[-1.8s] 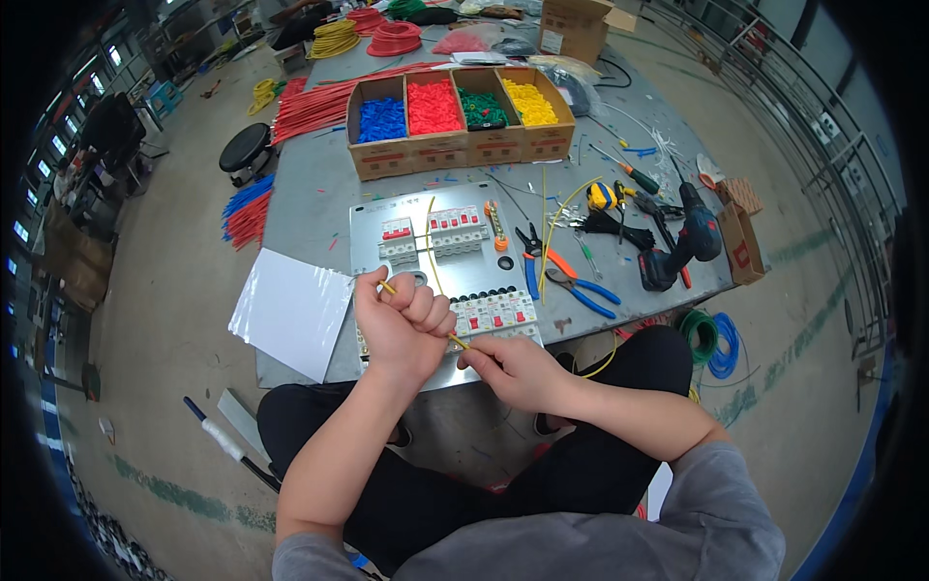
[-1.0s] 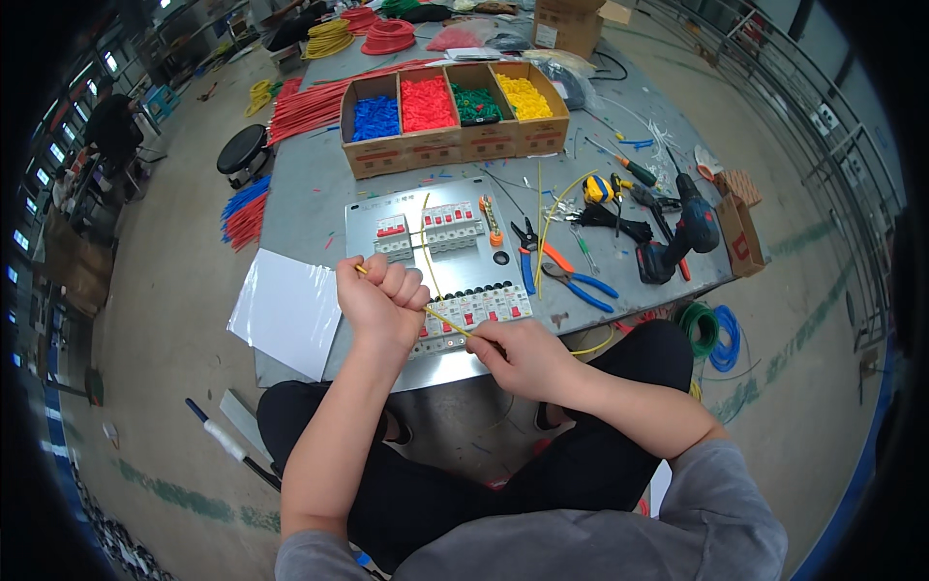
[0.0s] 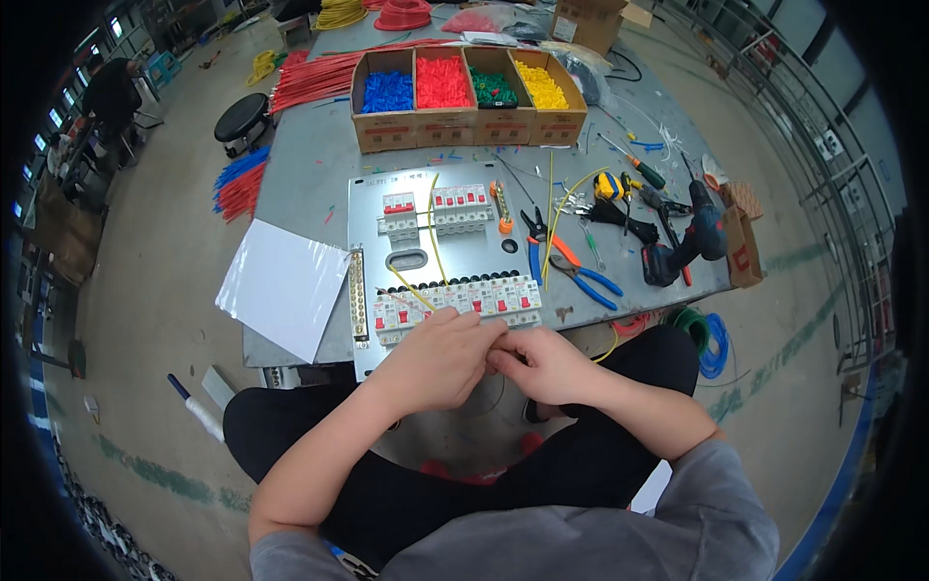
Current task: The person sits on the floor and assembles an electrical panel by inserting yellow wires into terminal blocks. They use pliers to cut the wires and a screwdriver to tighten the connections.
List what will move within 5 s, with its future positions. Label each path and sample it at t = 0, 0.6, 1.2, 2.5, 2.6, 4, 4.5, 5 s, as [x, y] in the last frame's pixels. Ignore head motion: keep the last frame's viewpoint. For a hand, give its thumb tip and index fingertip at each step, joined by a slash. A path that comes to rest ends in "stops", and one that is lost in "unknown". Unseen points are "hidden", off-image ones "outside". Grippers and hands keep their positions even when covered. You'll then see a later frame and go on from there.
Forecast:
yellow wire: [443, 315] [428, 313] [423, 260] [411, 262] [412, 261] [402, 322] [405, 332] [446, 423]
blue-handled pliers: [581, 276] [581, 276] [581, 276] [581, 276] [581, 276] [581, 275] [669, 271] [534, 411]
left hand: [478, 358]/[497, 333] [451, 335]/[457, 330] [392, 261]/[395, 262] [389, 261]/[391, 262] [390, 261]/[392, 262] [483, 347]/[476, 345] [508, 343]/[498, 340] [527, 397]/[523, 395]
right hand: [494, 360]/[489, 363] [529, 346]/[524, 352] [558, 259]/[567, 283] [478, 272]/[481, 275] [479, 271]/[481, 274] [595, 301]/[603, 269] [651, 285]/[653, 281] [515, 419]/[519, 394]

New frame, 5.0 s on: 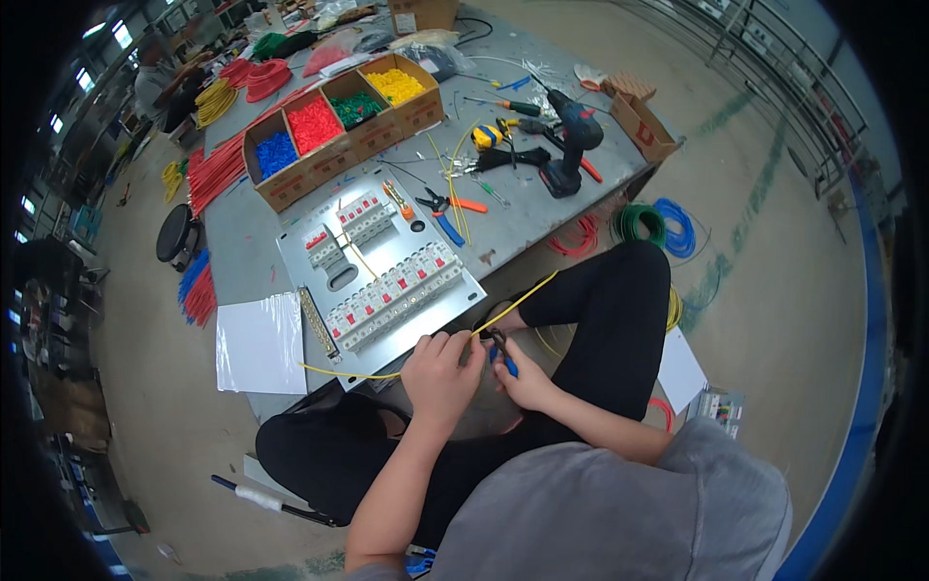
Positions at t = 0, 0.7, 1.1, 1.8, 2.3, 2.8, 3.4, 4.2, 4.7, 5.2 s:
yellow wire: [395, 376] [415, 372] [416, 371] [466, 158] [402, 168] stops
long yellow wire: [450, 177] [450, 177] [450, 177] [450, 177] [450, 177] [450, 177] [450, 177] [453, 169] [431, 185] [369, 163]
blue-handled pliers: [502, 352] [509, 360] [522, 346] [577, 248] [489, 215] [495, 206] [486, 198] stops
left hand: [473, 337]/[469, 338] [488, 348]/[486, 344] [488, 349]/[486, 344] [259, 324]/[280, 348] [268, 327]/[284, 348] [288, 320]/[300, 322] [299, 241]/[318, 246] [366, 270]/[358, 280] [364, 261]/[355, 280] [380, 241]/[406, 261]
right hand: [496, 369]/[489, 346] [496, 357]/[502, 336] [503, 354]/[506, 358] [585, 208]/[577, 222] [477, 221]/[480, 225] [499, 216]/[507, 194] [390, 231]/[389, 237] [450, 192]/[461, 189] [435, 199]/[445, 197] [371, 212]/[373, 216]

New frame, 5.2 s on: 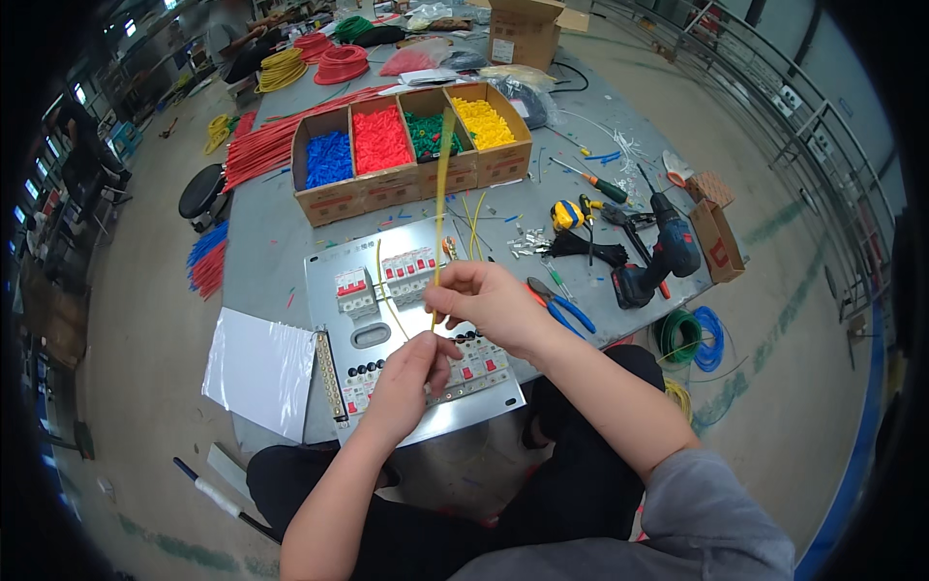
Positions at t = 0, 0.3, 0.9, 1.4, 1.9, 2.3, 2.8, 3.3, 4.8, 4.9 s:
long yellow wire: [440, 232] [466, 243] [474, 246] [484, 254] [470, 248] [461, 241] [474, 232] [487, 210] [522, 239] [521, 239]
left hand: [429, 332]/[453, 359] [440, 347]/[437, 382] [427, 360]/[414, 386] [424, 367]/[416, 390] [435, 351]/[420, 384] [431, 335]/[422, 371] [432, 337]/[424, 365] [417, 321]/[411, 348] [441, 327]/[431, 375] [444, 326]/[432, 373]
right hand: [427, 295]/[427, 296] [469, 219]/[455, 215] [501, 183]/[494, 177] [513, 191]/[513, 177] [472, 222]/[475, 198] [455, 231]/[462, 198] [468, 228]/[474, 202] [477, 206]/[487, 188] [579, 166]/[566, 154] [578, 167]/[565, 155]

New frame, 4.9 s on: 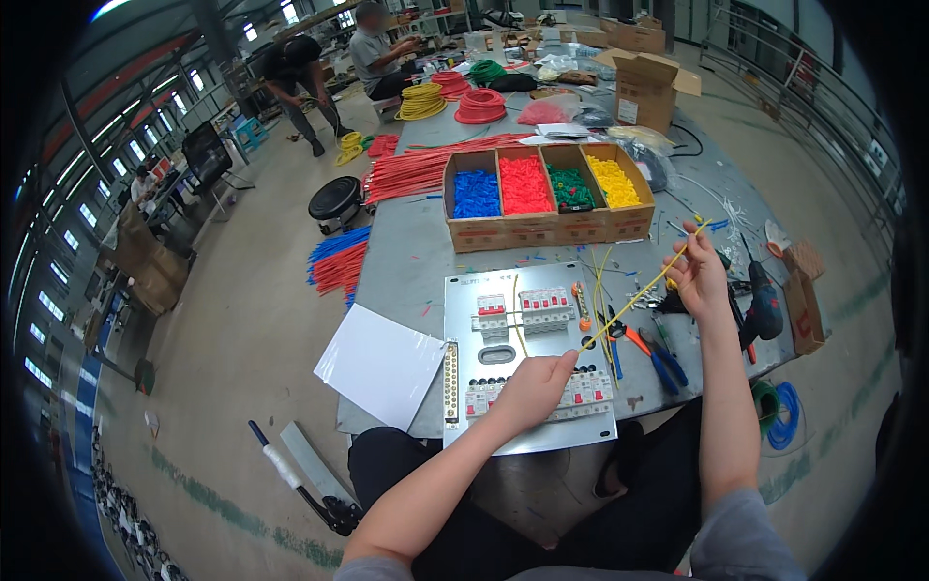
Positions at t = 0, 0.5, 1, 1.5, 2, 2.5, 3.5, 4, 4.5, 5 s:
long yellow wire: [644, 290] [641, 308] [645, 316] [642, 308] [637, 316] [636, 314] [624, 294] [612, 282] [615, 275] [615, 298]
left hand: [574, 351]/[552, 390] [569, 370]/[555, 397] [557, 381]/[540, 405] [551, 378]/[532, 402] [552, 386]/[531, 405] [551, 384]/[533, 403] [551, 370]/[533, 404] [544, 355]/[528, 394] [543, 350]/[528, 388] [547, 364]/[531, 402]
right hand: [694, 235]/[685, 222] [715, 242]/[702, 232] [717, 226]/[713, 241] [700, 234]/[684, 234] [688, 247]/[677, 242] [698, 237]/[685, 238] [630, 277]/[624, 267] [590, 301]/[584, 284] [560, 338]/[561, 314] [616, 288]/[598, 290]

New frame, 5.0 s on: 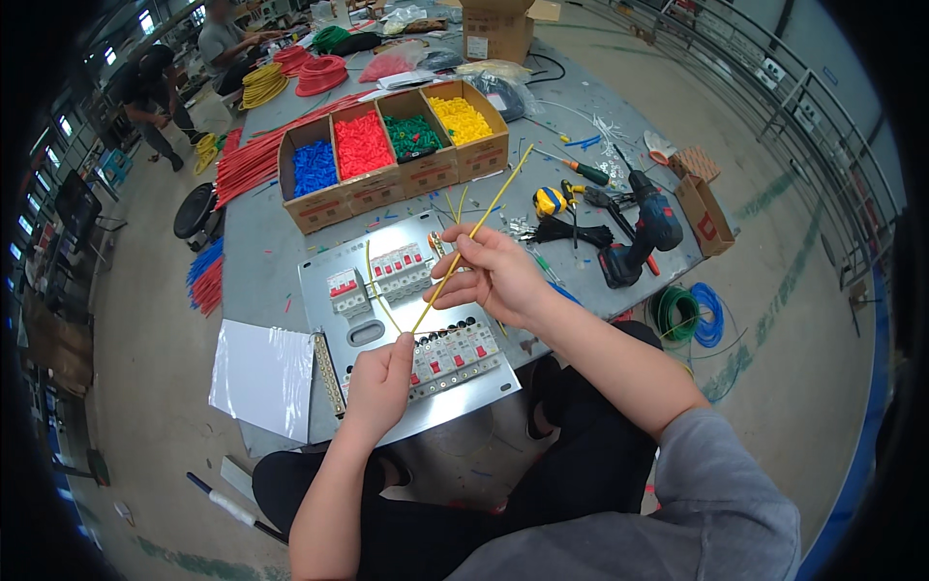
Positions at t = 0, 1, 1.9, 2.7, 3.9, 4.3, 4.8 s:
long yellow wire: [467, 243] [493, 220] [506, 250] [501, 251] [490, 226] stops
left hand: [408, 336]/[408, 379] [414, 338]/[412, 381] [403, 357]/[380, 401] [405, 360]/[392, 401] [403, 334]/[413, 345] stops
right hand: [465, 231]/[447, 239] [488, 211]/[480, 188] [581, 148]/[561, 137] [559, 164]/[543, 156] [490, 198]/[473, 214] [466, 219]/[459, 218] [483, 202]/[475, 191]

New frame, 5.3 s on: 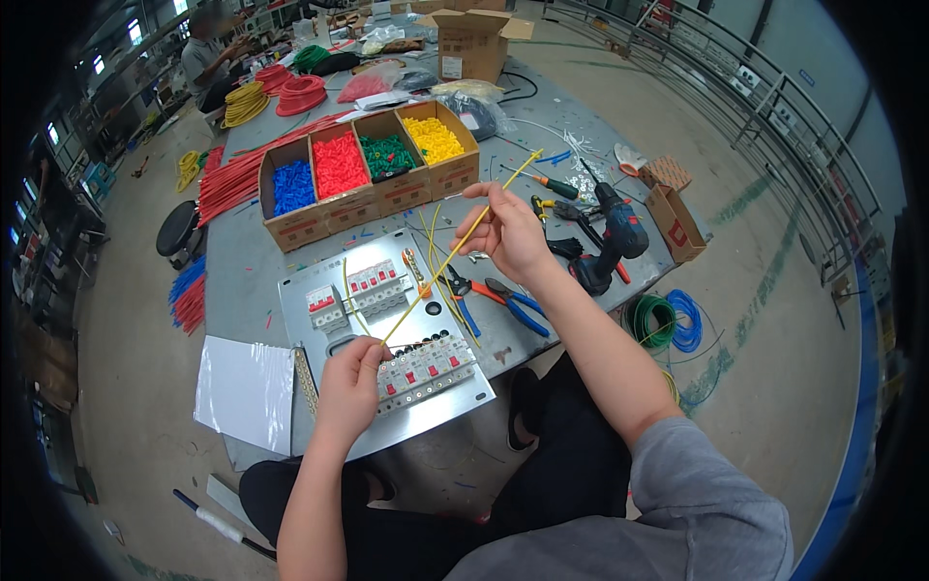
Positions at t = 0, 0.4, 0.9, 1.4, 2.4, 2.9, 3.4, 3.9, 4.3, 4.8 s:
long yellow wire: [459, 245] [451, 245] [452, 246] [486, 285] [470, 270] stops
short yellow wire: [351, 302] [351, 302] [351, 302] [351, 302] [354, 315] [389, 303] [392, 290] [394, 287] [398, 289] [402, 289]
left hand: [379, 348]/[386, 360] [387, 344]/[394, 353] [394, 351]/[389, 373] [386, 350]/[368, 360] [351, 359]/[354, 380] [371, 358]/[379, 386] [370, 355]/[383, 377] [371, 355]/[382, 377] [371, 357]/[380, 375] [369, 361]/[372, 370]
right hand: [499, 183]/[467, 193] [446, 235]/[436, 235] [455, 224]/[440, 228] [469, 275]/[480, 278] [415, 296]/[415, 300] [389, 302]/[386, 300] [379, 314]/[374, 301] [377, 325]/[372, 304] [388, 300]/[384, 284] [400, 281]/[397, 262]

